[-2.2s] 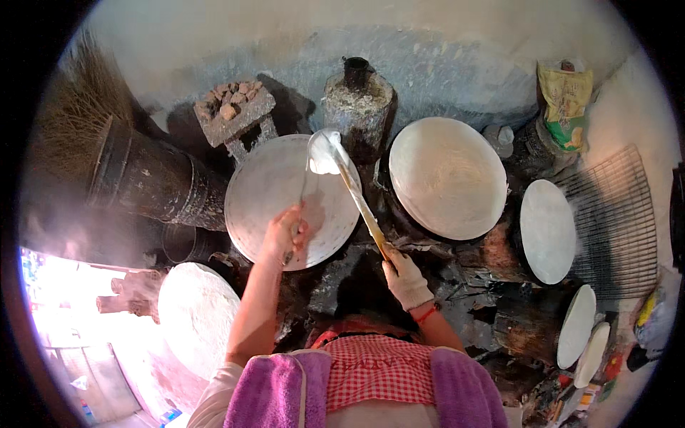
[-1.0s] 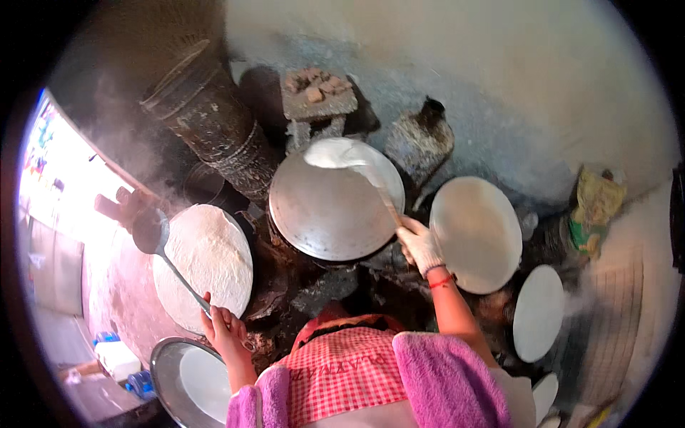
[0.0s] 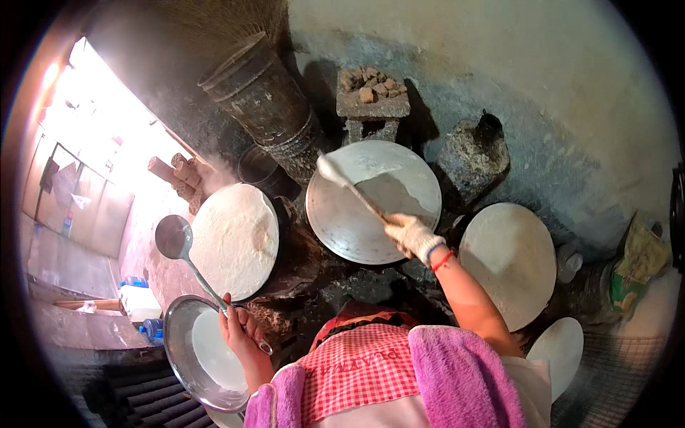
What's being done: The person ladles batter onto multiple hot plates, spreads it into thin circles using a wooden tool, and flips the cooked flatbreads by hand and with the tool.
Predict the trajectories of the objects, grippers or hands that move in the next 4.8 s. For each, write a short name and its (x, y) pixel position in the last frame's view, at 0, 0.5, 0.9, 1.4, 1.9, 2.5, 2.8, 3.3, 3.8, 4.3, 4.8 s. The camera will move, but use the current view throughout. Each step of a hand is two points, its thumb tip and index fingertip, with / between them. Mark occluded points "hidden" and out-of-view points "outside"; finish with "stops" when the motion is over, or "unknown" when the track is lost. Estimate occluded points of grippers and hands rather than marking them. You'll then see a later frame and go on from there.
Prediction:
metal ladle: (194, 270) (198, 255) (213, 234) (285, 221) (320, 270) (204, 273) (198, 282) (224, 286) (231, 275) (217, 277) (222, 279)
long wooden spreader stick: (359, 193) (355, 205) (359, 201) (412, 202) (395, 270) (320, 253) (387, 273) (406, 272) (439, 240) (394, 244) (382, 199)
left hand: (228, 309)/(227, 295) (226, 294)/(227, 281) (234, 273)/(236, 263) (280, 281)/(270, 258) (303, 331)/(299, 303) (217, 312)/(224, 299) (209, 319)/(216, 307) (236, 325)/(245, 314) (238, 318)/(248, 306) (227, 316)/(233, 304) (238, 316)/(241, 304)
right hand: (393, 229)/(393, 222) (409, 230)/(400, 219) (421, 217)/(415, 208) (440, 228)/(435, 219) (431, 314)/(432, 300) (322, 282)/(318, 284) (394, 313)/(388, 318) (417, 313)/(420, 317) (434, 281)/(440, 268) (391, 275)/(396, 264) (393, 236)/(398, 226)

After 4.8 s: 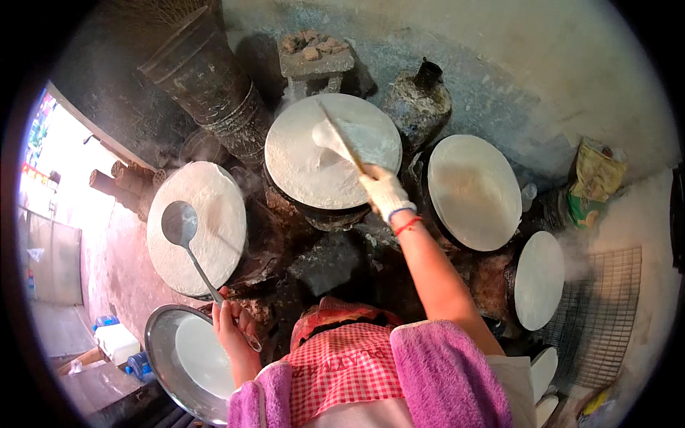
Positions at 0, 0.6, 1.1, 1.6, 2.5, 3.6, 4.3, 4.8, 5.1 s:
metal ladle: (196, 264) (244, 219) (313, 211) (283, 203) (175, 329) (472, 307) (541, 304) (538, 292) (537, 300)
long wooden spreader stick: (345, 143) (373, 137) (379, 183) (346, 202) (249, 209) (501, 392) (520, 412) (548, 340) (515, 403)
left hand: (223, 303)/(223, 288) (267, 274)/(267, 258) (326, 240)/(328, 232) (269, 260)/(292, 239) (183, 369)/(190, 352) (430, 333)/(437, 328) (529, 308)/(526, 315) (527, 289)/(523, 298) (526, 292)/(521, 302)
right hand: (364, 176)/(365, 167) (392, 177)/(387, 171) (403, 232)/(396, 226) (378, 234)/(373, 225) (284, 255)/(284, 242) (480, 398)/(478, 398) (492, 419)/(487, 419) (520, 359)/(523, 358) (483, 415)/(492, 416)

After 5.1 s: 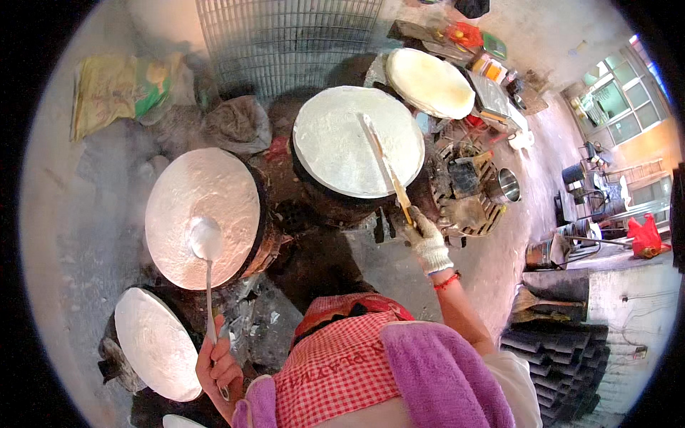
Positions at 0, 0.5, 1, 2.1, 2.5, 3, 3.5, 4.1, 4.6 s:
metal ladle: (209, 280) (249, 235) (361, 127) (365, 171) (369, 168) (319, 302) (274, 427) outside outside
long wooden spreader stick: (390, 171) (379, 153) (411, 149) (396, 170) (406, 116) (371, 167) (263, 259) (165, 309) (215, 329)
left hand: (202, 341)/(217, 321) (235, 293)/(254, 270) (363, 149)/(365, 148) (367, 193)/(371, 187) (361, 200)/(374, 188) (339, 342)/(342, 318) outside outside outside
right hand: (406, 227)/(408, 208) (399, 197)/(396, 186) (444, 193)/(436, 183) (434, 199)/(425, 187) (444, 175)/(435, 160) (404, 189)/(398, 178) (328, 299)/(319, 289) (209, 311)/(191, 301) (250, 329)/(241, 320)

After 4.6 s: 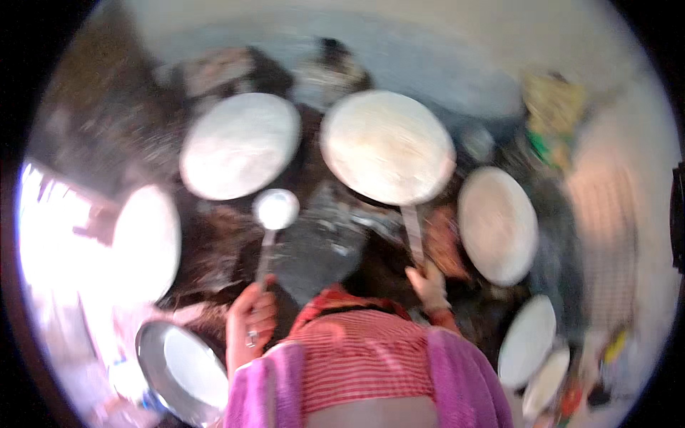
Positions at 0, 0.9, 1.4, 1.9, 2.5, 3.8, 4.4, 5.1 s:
metal ladle: (268, 246) (196, 204) (224, 174) (260, 160) (269, 169) (231, 235) (339, 143) (390, 128)
long wooden spreader stick: (412, 227) (353, 154) (436, 89) (431, 85) (439, 101) (485, 81) (473, 200) (426, 161)
thin round flatbread with browned center: (387, 147) (387, 147) (387, 147) (387, 147) (397, 147) (404, 129) (397, 165) (397, 162)
left hand: (256, 284)/(275, 276) (188, 249)/(203, 237) (190, 215)/(216, 205) (233, 195)/(262, 187) (243, 208)/(268, 197) (210, 279)/(229, 264) (308, 172)/(333, 168) (386, 153)/(387, 154)
right hand: (413, 266)/(417, 256) (338, 190)/(337, 188) (435, 125)/(436, 126) (445, 124)/(445, 125) (451, 138)/(452, 128) (470, 113)/(475, 108) (449, 208)/(448, 207) (429, 204)/(433, 193)

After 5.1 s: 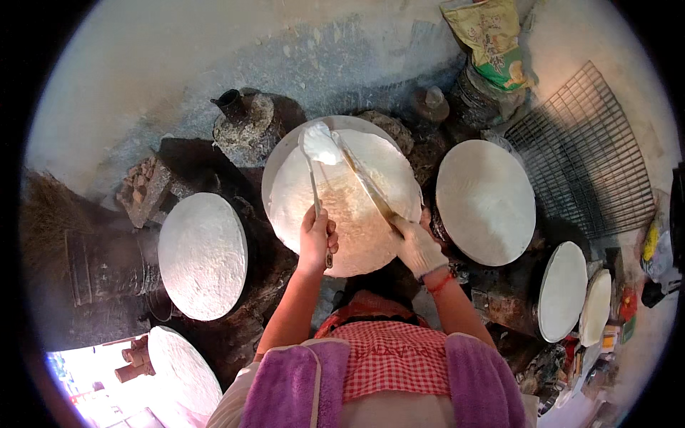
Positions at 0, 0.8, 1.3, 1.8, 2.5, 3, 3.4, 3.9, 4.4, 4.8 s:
metal ladle: (312, 180) (285, 210) (231, 279) (250, 274) (516, 298) (520, 297) (510, 282) (493, 275) (494, 279) (512, 287)
long wooden spreader stick: (369, 187) (337, 138) (345, 186) (347, 271) (597, 318) (595, 281) (606, 283) (629, 287) (637, 307) (665, 297)
thin round pale flatbread: (563, 291) (563, 291) (563, 291) (563, 291) (563, 291) (559, 296) (568, 299) (588, 301) (595, 303) (629, 319)
left hand: (323, 210)/(326, 207) (270, 242)/(287, 233) (223, 316)/(234, 302) (241, 313)/(256, 298) (486, 336)/(501, 329) (501, 337)/(508, 324) (482, 322)/(491, 310) (466, 305)/(477, 299) (469, 305)/(478, 301) (485, 321)/(493, 313)
right hand: (395, 232)/(394, 216) (377, 242)/(378, 215) (369, 226)/(368, 211) (386, 311)/(388, 292) (571, 329)/(573, 327) (581, 299)/(582, 299) (584, 310)/(589, 304) (599, 310)/(606, 303) (613, 319)/(620, 312) (651, 309)/(656, 302)

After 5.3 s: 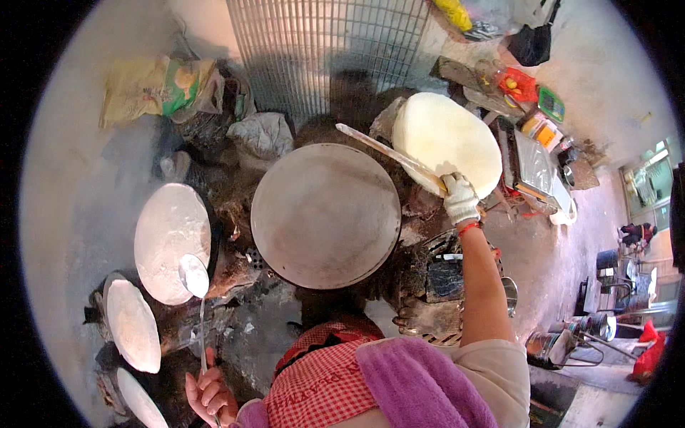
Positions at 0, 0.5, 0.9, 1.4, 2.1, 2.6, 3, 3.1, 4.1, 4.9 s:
metal ladle: (202, 316) (209, 401) outside outside outside hidden outside outside (233, 423) (335, 222)
long wooden spreader stick: (396, 156) (300, 213) outside outside outside outside outside outside (285, 343) (378, 264)
left hand: (185, 370)/(210, 347) outside/(231, 423) outside outside outside unknown
right hand: (448, 183)/(444, 176) (354, 261)/(355, 250) outside/(298, 427) outside outside outside outside outside (341, 379)/(335, 358) (364, 324)/(374, 311)

